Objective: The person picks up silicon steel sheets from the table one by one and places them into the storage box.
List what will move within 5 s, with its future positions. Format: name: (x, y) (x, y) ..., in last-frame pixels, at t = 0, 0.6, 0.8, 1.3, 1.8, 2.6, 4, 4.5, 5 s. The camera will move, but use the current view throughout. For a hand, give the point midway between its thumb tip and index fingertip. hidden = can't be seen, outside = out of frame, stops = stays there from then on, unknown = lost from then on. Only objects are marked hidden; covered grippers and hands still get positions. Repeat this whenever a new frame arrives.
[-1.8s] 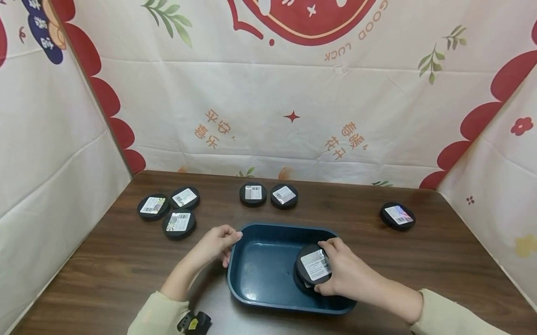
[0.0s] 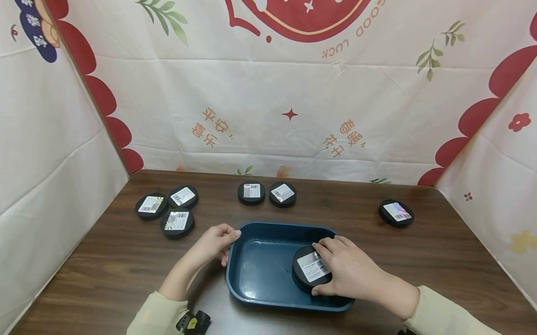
right hand: (320, 268) (321, 263) (324, 262) (334, 256) (342, 255) (355, 251) (375, 240) (384, 235) (398, 225)

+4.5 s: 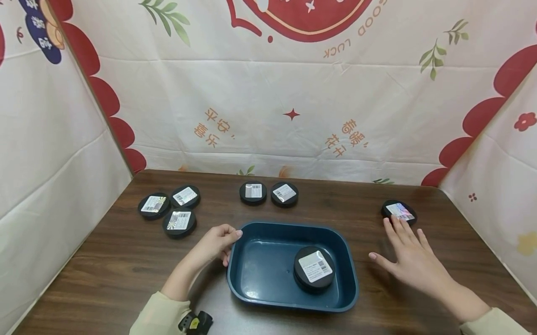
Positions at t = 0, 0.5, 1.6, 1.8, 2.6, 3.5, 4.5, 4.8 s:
right hand: (386, 236) (401, 226) (408, 214) (410, 212) (414, 210) (406, 210) stops

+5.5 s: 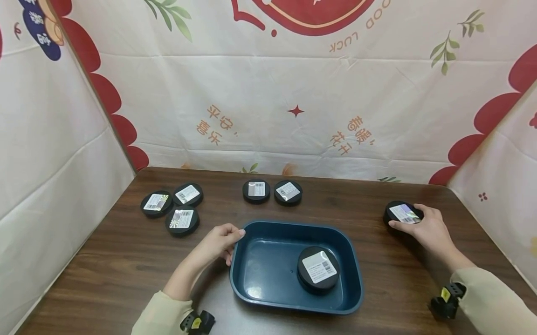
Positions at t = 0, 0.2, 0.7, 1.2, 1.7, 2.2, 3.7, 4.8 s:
black round disc with holographic label: (404, 214) (404, 214) (406, 214) (408, 216) (406, 216) (404, 215) (373, 227) (341, 249)
right hand: (413, 213) (413, 213) (414, 214) (415, 214) (414, 215) (411, 215) (380, 229) (346, 250)

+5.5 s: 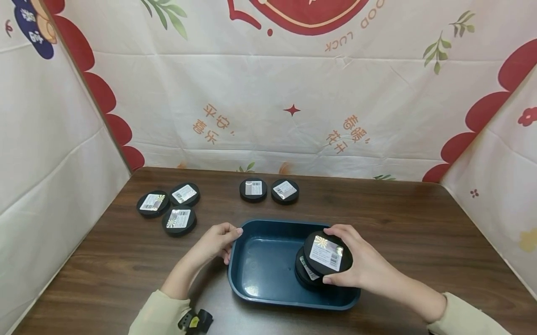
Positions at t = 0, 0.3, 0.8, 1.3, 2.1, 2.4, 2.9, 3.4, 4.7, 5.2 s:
black round disc with holographic label: (326, 252) (324, 256) (320, 257) stops
right hand: (331, 255) (328, 257) (324, 258) (324, 260) (322, 260) (323, 261) (323, 257) (337, 250) (357, 257) (358, 258)

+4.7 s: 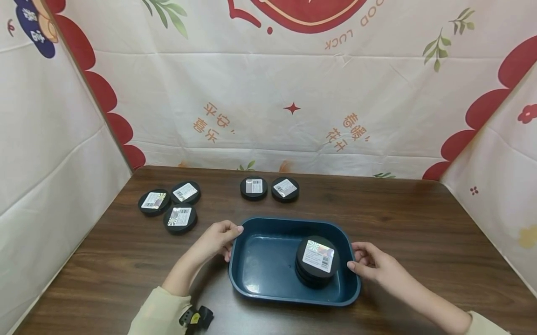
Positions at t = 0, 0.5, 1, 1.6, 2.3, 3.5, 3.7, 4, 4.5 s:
left hand: (250, 234) (250, 234) (250, 233) (249, 232) (248, 230) (223, 205) (213, 203) (204, 205) (187, 208)

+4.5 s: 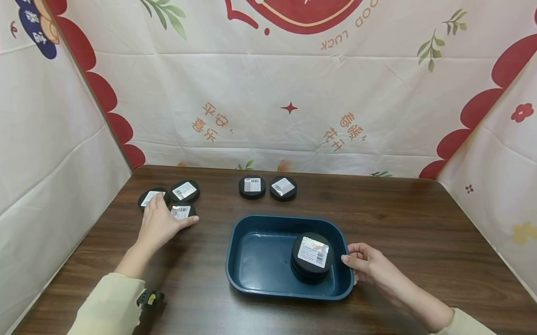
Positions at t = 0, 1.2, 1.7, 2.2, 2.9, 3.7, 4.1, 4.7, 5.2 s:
black round disc with white label: (180, 215) (181, 215) (181, 214) (182, 211) (193, 211) (213, 211) (223, 213) (241, 223) (254, 229)
left hand: (186, 206) (186, 219) (187, 217) (190, 214) (203, 214) (225, 215) (235, 218) (253, 228) (264, 233)

